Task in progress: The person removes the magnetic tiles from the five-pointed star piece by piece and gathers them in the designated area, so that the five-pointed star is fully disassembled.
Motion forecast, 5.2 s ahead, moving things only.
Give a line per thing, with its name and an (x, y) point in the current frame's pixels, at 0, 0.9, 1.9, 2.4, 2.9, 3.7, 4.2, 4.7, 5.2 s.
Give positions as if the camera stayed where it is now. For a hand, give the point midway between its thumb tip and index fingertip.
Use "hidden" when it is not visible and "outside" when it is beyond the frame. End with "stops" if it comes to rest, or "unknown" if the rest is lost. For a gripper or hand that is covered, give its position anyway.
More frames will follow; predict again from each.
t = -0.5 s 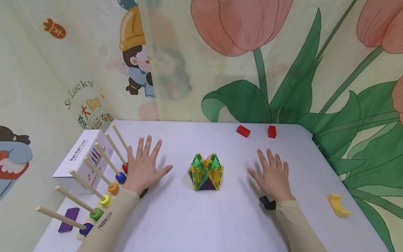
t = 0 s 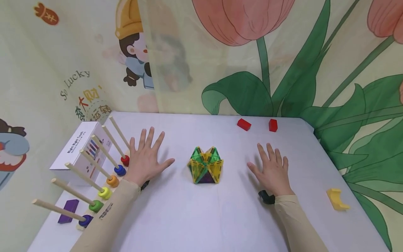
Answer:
yellow triangle tile: (215, 172) (215, 172) (215, 166) (214, 168) (214, 176) (266, 169) stops
green triangle tile: (197, 172) (197, 172) (197, 172) (197, 172) (197, 172) (197, 172) (202, 169) (203, 171) (203, 187)

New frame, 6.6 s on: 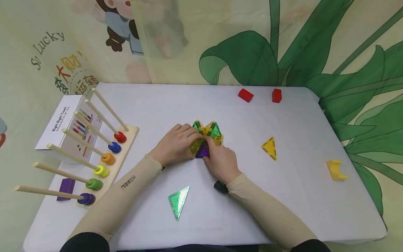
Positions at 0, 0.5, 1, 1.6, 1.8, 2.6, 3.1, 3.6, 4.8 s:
purple triangle tile: (203, 151) (203, 156) (212, 182) (211, 199) (209, 202) stops
left hand: (197, 148) (197, 147) (197, 147) (199, 148) (199, 147) (193, 130) (193, 131) (191, 134) (193, 136)
right hand: (203, 149) (203, 157) (210, 180) (208, 194) (206, 197) (198, 160) (195, 156) (203, 155) (209, 144)

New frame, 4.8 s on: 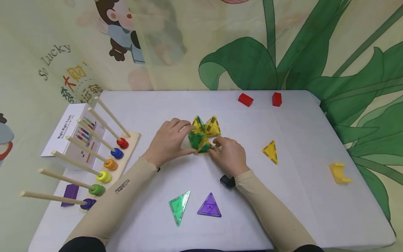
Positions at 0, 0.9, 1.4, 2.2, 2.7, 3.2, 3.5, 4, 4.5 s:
yellow triangle tile: (204, 144) (211, 139) (229, 138) (242, 132) stops
yellow triangle tile: hidden hidden hidden (200, 146) (201, 146) (205, 150) (208, 153) (209, 154) (203, 157)
teal triangle tile: (206, 148) (206, 149) (206, 149) (206, 149) (206, 149) (207, 152) (208, 155) (209, 156) (203, 159)
left hand: (193, 140) (200, 145) (200, 145) (199, 146) (199, 146) (199, 146) (199, 145) (199, 146) (204, 156)
right hand: (210, 148) (212, 147) (229, 146) (210, 143) (206, 145) (206, 147) (210, 151) (209, 153) (205, 158)

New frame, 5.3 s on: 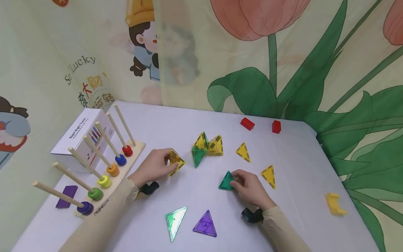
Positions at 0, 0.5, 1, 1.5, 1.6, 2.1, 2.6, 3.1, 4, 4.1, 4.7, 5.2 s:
yellow triangle tile: (176, 162) (159, 157) (162, 160) (164, 163) (164, 163) hidden hidden hidden hidden hidden hidden hidden
teal triangle tile: (227, 183) (257, 189) stops
green triangle tile: (198, 156) (198, 156) (198, 156) (199, 154) (199, 154) (201, 156) (206, 158) (207, 158) (208, 156) (208, 156) (212, 153) (227, 159)
left hand: (177, 164) (158, 158) (180, 144) (200, 142) (200, 143) (196, 145) (194, 153) (191, 148) (200, 157) stops
right hand: (230, 180) (262, 187) (238, 175) (202, 168) (199, 168) (203, 165) (210, 162) (208, 162) (208, 161) (208, 162) (211, 161) (229, 165)

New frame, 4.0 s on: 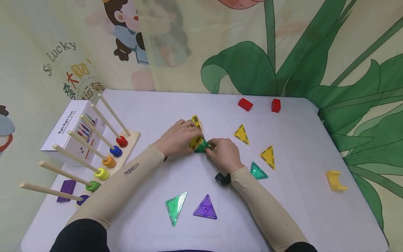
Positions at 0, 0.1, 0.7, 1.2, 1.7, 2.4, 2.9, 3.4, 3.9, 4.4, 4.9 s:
green triangle tile: (203, 145) (203, 145) (206, 142) (222, 147) (227, 146) stops
yellow triangle tile: (196, 141) (196, 141) (195, 140) (195, 141) (195, 141) (196, 143) (198, 144) (202, 149) (204, 154) stops
teal triangle tile: (201, 149) (201, 149) (201, 149) (201, 149) (201, 149) (201, 149) (201, 149) (202, 151) (204, 157) stops
right hand: (205, 148) (205, 149) (208, 147) (226, 151) (224, 145) (203, 144) (207, 147) (211, 154) (213, 158) stops

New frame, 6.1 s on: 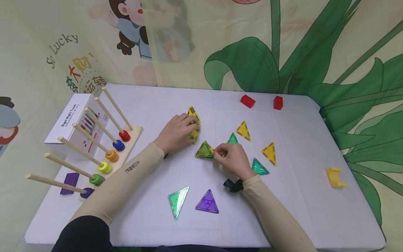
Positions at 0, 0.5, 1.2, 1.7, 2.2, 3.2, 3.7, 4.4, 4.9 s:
yellow triangle tile: (205, 150) (205, 149) (203, 151) (203, 148) (194, 145) (175, 167) stops
teal triangle tile: (205, 153) (206, 153) (205, 155) (202, 152) (204, 150) (213, 172) stops
yellow triangle tile: hidden hidden hidden hidden hidden (194, 134) (194, 131) (194, 133) (207, 136)
left hand: (195, 135) (202, 143) (202, 152) (202, 150) (193, 145) (176, 159) (187, 126) (187, 128) (186, 130)
right hand: (213, 155) (213, 154) (210, 147) (205, 155) (208, 151) (209, 159) (194, 141) (198, 140) (206, 144)

